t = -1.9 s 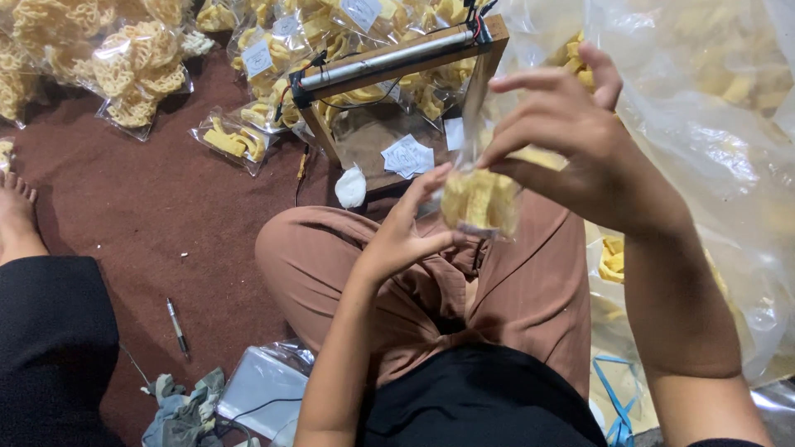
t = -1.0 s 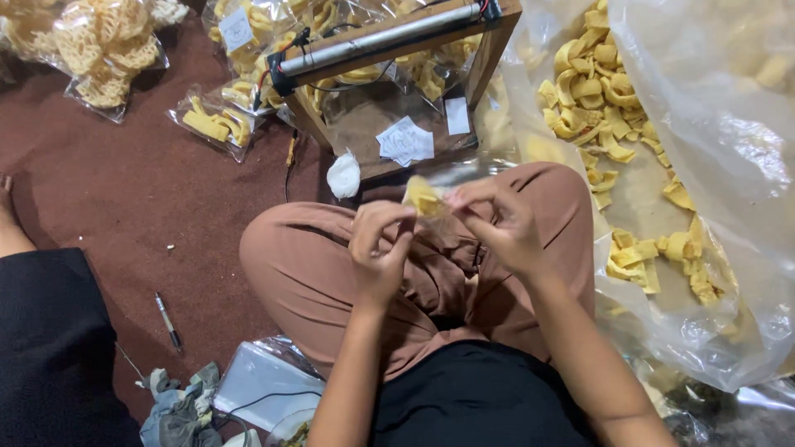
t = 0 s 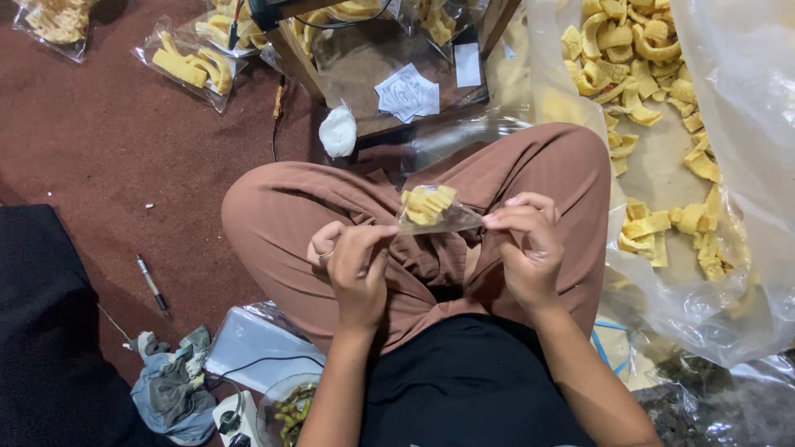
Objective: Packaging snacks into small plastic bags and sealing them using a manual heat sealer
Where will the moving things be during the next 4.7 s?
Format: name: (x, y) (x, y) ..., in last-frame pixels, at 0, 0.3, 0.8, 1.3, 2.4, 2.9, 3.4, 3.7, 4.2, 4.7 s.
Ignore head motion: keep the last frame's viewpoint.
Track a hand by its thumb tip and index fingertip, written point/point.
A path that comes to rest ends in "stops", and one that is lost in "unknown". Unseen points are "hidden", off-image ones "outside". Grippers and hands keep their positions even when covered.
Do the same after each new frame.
small clear bag of yellow snacks: (434, 209) (437, 196) (435, 82) (429, 75) (426, 77) (427, 75) (428, 73) (423, 76) (446, 166) (481, 187)
left hand: (390, 236)/(396, 230) (395, 221)/(405, 213) (370, 8)/(374, 13) outside outside outside outside outside (495, 202)/(491, 202) (518, 223)/(509, 219)
right hand: (484, 220)/(486, 224) (486, 200)/(481, 198) outside outside outside outside outside outside (502, 139)/(510, 140) (553, 149)/(543, 165)

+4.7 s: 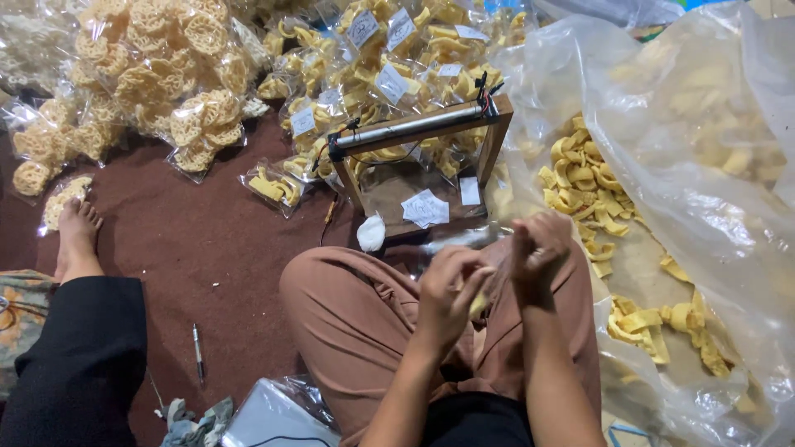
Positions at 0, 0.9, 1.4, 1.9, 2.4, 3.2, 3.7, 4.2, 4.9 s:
small clear bag of yellow snacks: (487, 279) (463, 256) (433, 267) (365, 161) (299, 59) stops
small clear plastic bag: hidden hidden hidden hidden hidden (473, 238) (428, 231) (419, 233) (497, 222)
curved yellow snack strip: hidden hidden hidden hidden hidden hidden hidden (624, 260) (555, 193)
left hand: (493, 267)/(487, 266) (447, 242)/(450, 242) (386, 236)/(401, 226) (442, 247)/(414, 242) (429, 264)/(410, 254) (442, 251)/(446, 261) (396, 248)/(382, 230) (390, 237)/(386, 241) (496, 198)/(501, 177)
right hand: (521, 229)/(521, 245) (462, 247)/(468, 224) (432, 297)/(440, 249) (474, 250)/(480, 219) (497, 271)/(492, 253) (460, 273)/(458, 272) (583, 156)/(577, 147) (629, 279)/(608, 261) (565, 216)/(580, 209)

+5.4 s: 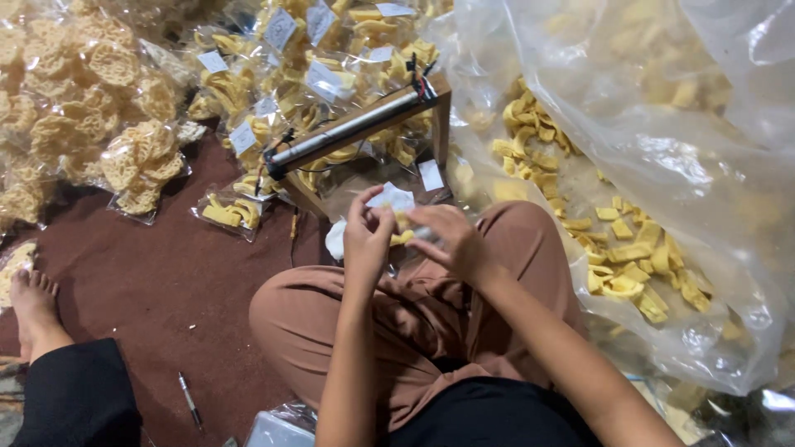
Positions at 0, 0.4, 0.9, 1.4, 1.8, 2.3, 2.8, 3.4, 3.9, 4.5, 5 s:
small clear plastic bag: (404, 230) (396, 221) (363, 226) (393, 238) (440, 263) (438, 246) (440, 234) (430, 228) (421, 223) (421, 241) (419, 235)
curved yellow snack strip: (401, 228) (382, 227) (360, 229) (381, 240) (423, 262) (421, 254) (420, 239) (411, 235) (403, 232) (403, 246) (400, 246)
yellow snack strip: hidden hidden hidden (446, 144) (458, 247) (442, 243) (441, 229) (430, 221) (422, 216) (416, 242) (413, 235)
yellow snack strip: hidden hidden hidden hidden hidden hidden hidden hidden (560, 186) (425, 203) (425, 242)
left hand: (389, 216)/(382, 188) (377, 246)/(369, 213) (385, 254)/(359, 208) (396, 273)/(382, 219) (425, 301)/(430, 238) (425, 289)/(425, 235) (429, 270)/(429, 227) (424, 264)/(416, 224) (415, 265)/(400, 219) (416, 279)/(403, 219) (417, 271)/(406, 217)
right hand: (407, 241)/(408, 219) (423, 183)/(419, 174) (396, 249)/(401, 240) (474, 145)/(481, 134) (460, 223)/(455, 223) (494, 136)/(496, 129) (548, 180)/(542, 162) (551, 138)/(557, 131) (575, 192)/(575, 172) (426, 180)/(418, 162) (427, 187)/(423, 175)

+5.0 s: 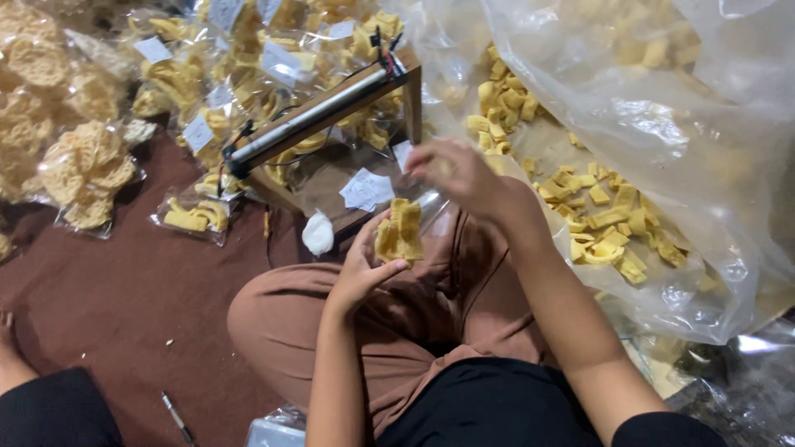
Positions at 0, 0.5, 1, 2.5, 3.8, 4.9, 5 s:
handful of yellow snack pieces: hidden hidden hidden (586, 183) (478, 119) (393, 223) (393, 225)
left hand: (406, 264)/(389, 208) (408, 249)/(388, 204) (410, 246)/(387, 203) (413, 248)/(392, 205) (409, 262)/(386, 205) (422, 266)/(399, 221) (422, 266)/(398, 221)
right hand: (410, 175)/(403, 163) (524, 187)/(525, 169) (553, 178)/(559, 172) (577, 193)/(589, 179) (479, 135)/(472, 110) (536, 158)/(541, 141) (556, 180)/(572, 165)

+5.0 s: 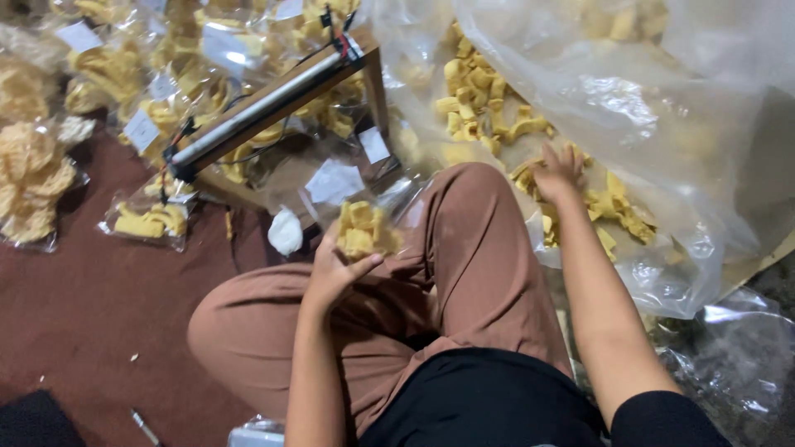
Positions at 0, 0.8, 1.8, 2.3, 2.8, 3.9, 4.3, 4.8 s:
small clear plastic bag: (368, 227) (377, 213) (352, 224) (317, 214) (317, 217) (354, 230) (362, 233) (355, 235)
white printed paper label: (374, 145) (374, 145) (374, 145) (374, 145) (377, 144) (353, 121) (374, 214) (361, 242)
handful of yellow snack pieces: (360, 221) (370, 206) hidden hidden hidden hidden hidden hidden
left hand: (394, 262)/(366, 216) (391, 243)/(365, 205) (360, 262)/(304, 194) (334, 242)/(291, 199) (341, 246)/(293, 210) (368, 256)/(340, 219) (375, 266)/(348, 220) (375, 259)/(346, 218)
right hand: (528, 161)/(544, 144) (483, 139)/(478, 128) (328, 199)/(334, 191) (377, 148)/(393, 135) (373, 161)/(394, 144) (379, 109)/(351, 67) (379, 200)/(380, 193) (355, 213)/(365, 224)

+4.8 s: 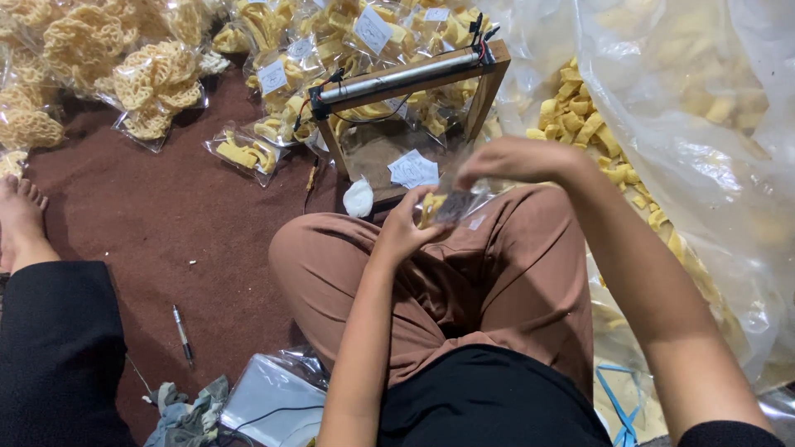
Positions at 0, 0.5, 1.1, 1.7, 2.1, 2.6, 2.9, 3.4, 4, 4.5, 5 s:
small clear plastic bag: (447, 202) (449, 193) (450, 208) (474, 198) (486, 195) (464, 186) (466, 203) (458, 196) (449, 173) (450, 190) (455, 217)
white printed paper label: (453, 207) (448, 198) (452, 219) (477, 215) (494, 198) (505, 173) (501, 199) (493, 198) (449, 172) (440, 218) hidden
left hand: (454, 231)/(439, 189) (470, 235)/(443, 171) (433, 226)/(433, 215) (462, 236)/(447, 193) (448, 238)/(451, 202) (413, 199)/(394, 169) (433, 229)/(382, 164) (429, 222)/(382, 171) (419, 210)/(383, 171) (461, 233)/(435, 172) (443, 243)/(445, 232)
right hand: (464, 177)/(462, 194) (462, 175)/(452, 164) (469, 213)/(470, 208) (512, 185)/(512, 177) (549, 166)/(536, 161) (526, 168)/(515, 158) (522, 183)/(507, 193) (513, 188)/(520, 191) (524, 155)/(522, 148) (495, 164)/(490, 133) (473, 223)/(472, 213)

